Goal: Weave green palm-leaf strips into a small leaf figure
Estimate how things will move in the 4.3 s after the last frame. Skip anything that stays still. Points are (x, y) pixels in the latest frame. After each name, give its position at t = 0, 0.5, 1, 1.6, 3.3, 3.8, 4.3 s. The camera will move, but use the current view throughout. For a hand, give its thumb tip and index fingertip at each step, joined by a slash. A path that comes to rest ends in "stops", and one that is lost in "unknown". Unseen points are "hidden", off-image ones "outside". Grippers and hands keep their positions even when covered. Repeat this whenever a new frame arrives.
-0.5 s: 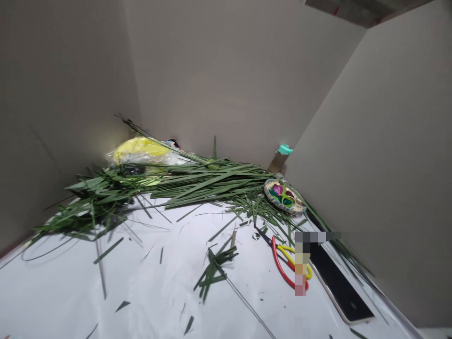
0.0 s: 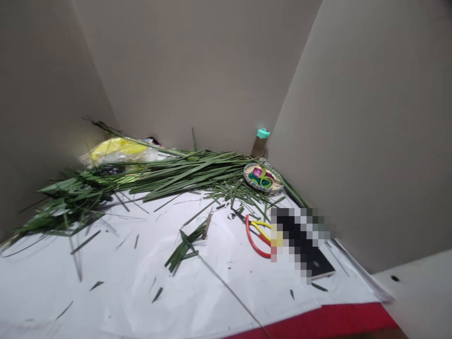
woven green palm-leaf figure: (184, 247) (184, 247) (193, 238) (203, 189) (218, 176) (220, 191) (221, 206)

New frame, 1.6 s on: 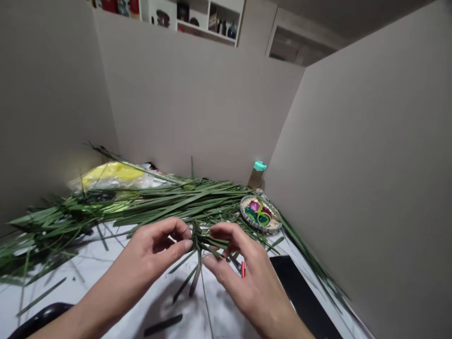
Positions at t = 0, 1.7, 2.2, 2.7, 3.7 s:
woven green palm-leaf figure: (198, 240) (215, 217) (217, 240) (217, 258) (229, 266)
right hand: (207, 255)/(208, 236) (211, 213)/(207, 218) (206, 253)/(204, 257) (231, 245)/(227, 251) (236, 246)/(236, 256)

